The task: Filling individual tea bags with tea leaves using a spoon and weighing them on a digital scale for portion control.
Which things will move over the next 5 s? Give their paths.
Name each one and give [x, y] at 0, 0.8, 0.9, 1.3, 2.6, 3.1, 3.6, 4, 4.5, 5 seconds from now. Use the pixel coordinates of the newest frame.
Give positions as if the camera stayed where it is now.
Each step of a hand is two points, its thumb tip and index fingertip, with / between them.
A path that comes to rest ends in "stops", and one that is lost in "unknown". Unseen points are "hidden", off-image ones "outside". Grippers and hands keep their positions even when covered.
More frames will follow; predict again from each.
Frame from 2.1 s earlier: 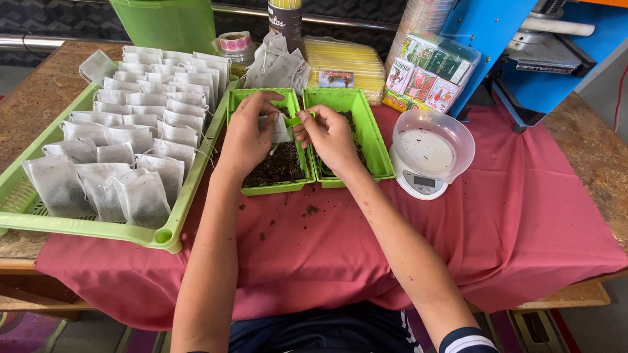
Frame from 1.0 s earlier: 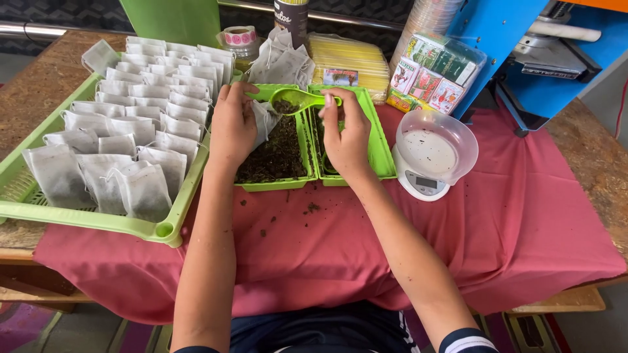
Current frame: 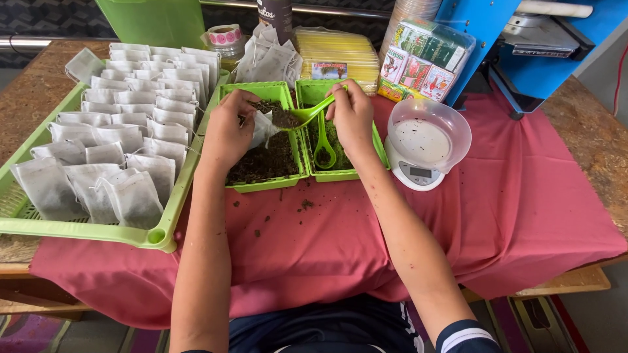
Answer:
white drawstring tea bag: [263, 128] [263, 132] [261, 132] [259, 127] [263, 124] [263, 130] [263, 129] [265, 128] [273, 134] [278, 138]
green plastic spoon: [302, 116] [275, 112] [278, 110] [278, 102] [291, 134] [306, 104] [278, 113] [298, 103] [301, 108] [300, 109]
left hand: [249, 113]/[255, 101] [248, 111]/[255, 95] [245, 111]/[252, 95] [238, 104]/[243, 86] [247, 113]/[251, 100] [249, 110]/[260, 98] [251, 110]/[259, 96] [254, 106]/[263, 93] [263, 110]/[271, 96] [284, 139]/[280, 102]
right hand: [337, 88]/[326, 97] [291, 112]/[281, 108] [300, 104]/[290, 97] [306, 103]/[297, 94] [321, 104]/[311, 109] [340, 86]/[328, 92] [298, 109]/[291, 107] [324, 89]/[314, 89] [324, 88]/[315, 89] [316, 92]/[307, 96]

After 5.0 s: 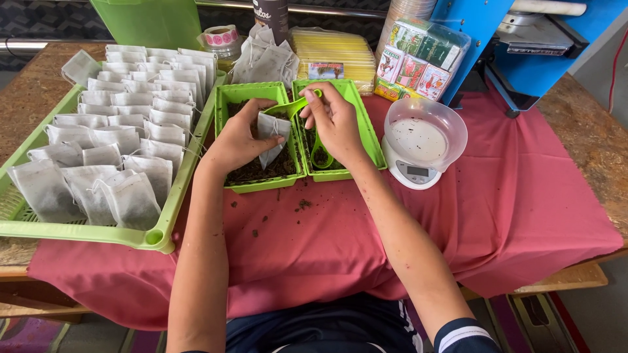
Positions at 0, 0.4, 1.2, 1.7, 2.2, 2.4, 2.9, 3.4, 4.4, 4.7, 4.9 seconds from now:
white drawstring tea bag: [273, 137] [274, 141] [268, 141] [267, 141] [262, 130] [263, 126] [278, 117] [288, 118] [286, 109] [291, 93] [292, 95]
green plastic spoon: [291, 107] [292, 114] [294, 108] [287, 105] [276, 130] [272, 139] stops
left hand: [279, 138]/[275, 101] [277, 135]/[279, 102] [278, 138]/[272, 105] [277, 131]/[270, 98] [260, 111]/[250, 78] [252, 101]/[250, 71] [247, 93]/[262, 74] [225, 82]/[234, 68] [235, 86]/[242, 75] [247, 89]/[248, 78] [282, 115]/[274, 102]
right hand: [310, 91]/[301, 94] [307, 97]/[298, 101] [304, 100]/[294, 98] [310, 99]/[297, 92] [291, 109]/[305, 68] [285, 113]/[290, 82] [280, 130]/[282, 109] [306, 118]/[291, 103] [296, 119]/[298, 97] [299, 104]/[312, 96] [292, 106]/[303, 105]

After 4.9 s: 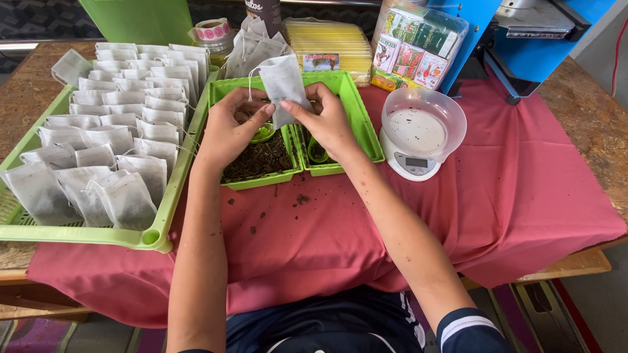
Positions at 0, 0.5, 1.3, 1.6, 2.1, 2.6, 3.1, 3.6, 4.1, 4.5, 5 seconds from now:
white drawstring tea bag: [284, 88] [270, 93] [272, 94] [273, 94] [269, 82] [257, 81] [201, 56] [199, 56] [210, 62] [235, 92] [241, 102]
green plastic spoon: [261, 133] [261, 133] [261, 133] [261, 133] [261, 133] [261, 133] [235, 137] [224, 125] [263, 131] [275, 121] [297, 100]
left hand: [274, 109]/[265, 96] [250, 96]/[256, 102] [258, 99]/[251, 79] [252, 96]/[244, 79] [275, 111]/[264, 103] [263, 97]/[247, 108] [215, 75]/[204, 75] [215, 74]/[206, 82] [218, 81]/[209, 97] [224, 103]/[220, 83] [223, 111]/[226, 93]
right hand: [284, 100]/[296, 98] [296, 92]/[293, 100] [292, 96]/[288, 101] [295, 98]/[292, 102] [296, 90]/[289, 90] [275, 116]/[274, 107] [249, 129]/[239, 118] [239, 133]/[238, 128] [266, 118]/[274, 119] [282, 107]/[285, 119] [315, 78]/[311, 83]

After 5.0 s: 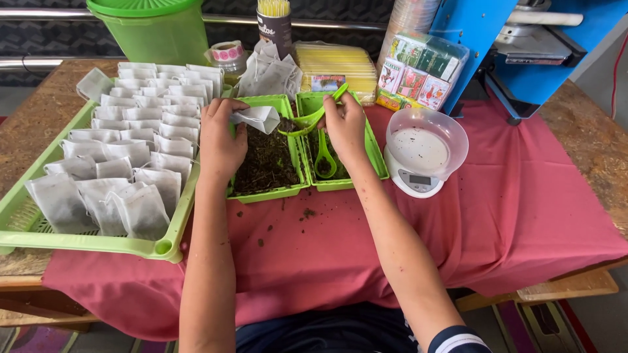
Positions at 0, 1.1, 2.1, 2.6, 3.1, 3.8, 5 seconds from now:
white drawstring tea bag: [256, 119] [269, 110] [273, 106] [279, 115] [270, 114] [259, 95] [257, 97]
green plastic spoon: [311, 119] [300, 79] [274, 152] stops
left hand: [239, 127]/[243, 110] [262, 121]/[258, 115] [273, 116]/[267, 114] [263, 108]/[263, 113] [251, 102]/[250, 108] [259, 110]/[249, 113] [252, 108]/[238, 120]
right hand: [327, 98]/[323, 102] [316, 92]/[314, 75] [290, 107]/[291, 109] [298, 102]/[292, 101] [290, 114]/[286, 116] [533, 204]/[530, 184] [442, 209]/[432, 205]

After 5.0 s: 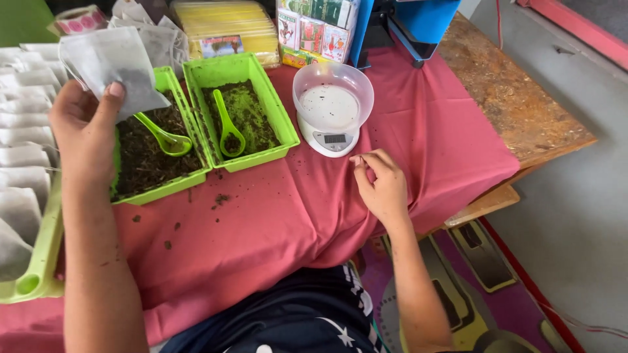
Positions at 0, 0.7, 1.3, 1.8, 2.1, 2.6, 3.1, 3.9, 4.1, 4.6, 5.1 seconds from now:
white drawstring tea bag: [114, 71] [117, 72] [119, 71] [118, 63] [301, 51] [321, 74] [320, 73] [320, 73] [320, 73] [320, 73] [283, 10]
left hand: [117, 86]/[100, 105] [118, 87]/[106, 104] [120, 88]/[109, 102] [120, 79]/[107, 95] [298, 70]/[283, 46] [314, 64]/[296, 53] [289, 47]/[286, 57] [289, 51]/[285, 56] [291, 54]/[291, 60] [303, 61]/[292, 73] [268, 6]/[264, 5]

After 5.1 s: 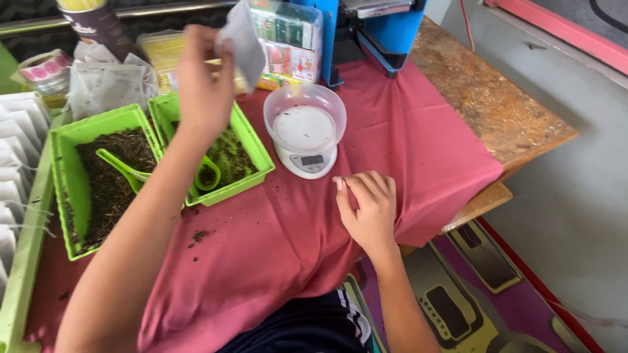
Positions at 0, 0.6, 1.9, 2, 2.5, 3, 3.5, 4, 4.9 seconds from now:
white drawstring tea bag: [242, 46] [112, 123] [64, 96] [86, 100] [143, 110] [146, 120] [128, 125] outside outside
left hand: [227, 42]/[223, 42] [79, 128]/[85, 139] [78, 129]/[90, 128] [93, 131]/[97, 132] [144, 142]/[144, 142] [148, 142]/[141, 151] [138, 137]/[129, 149] outside outside
right hand: [342, 181]/[336, 184] [131, 158]/[133, 164] [177, 112]/[197, 140] [176, 112]/[199, 140] [155, 128]/[150, 121] [153, 131]/[150, 128] [153, 147]/[154, 136] [19, 107]/[19, 97] outside

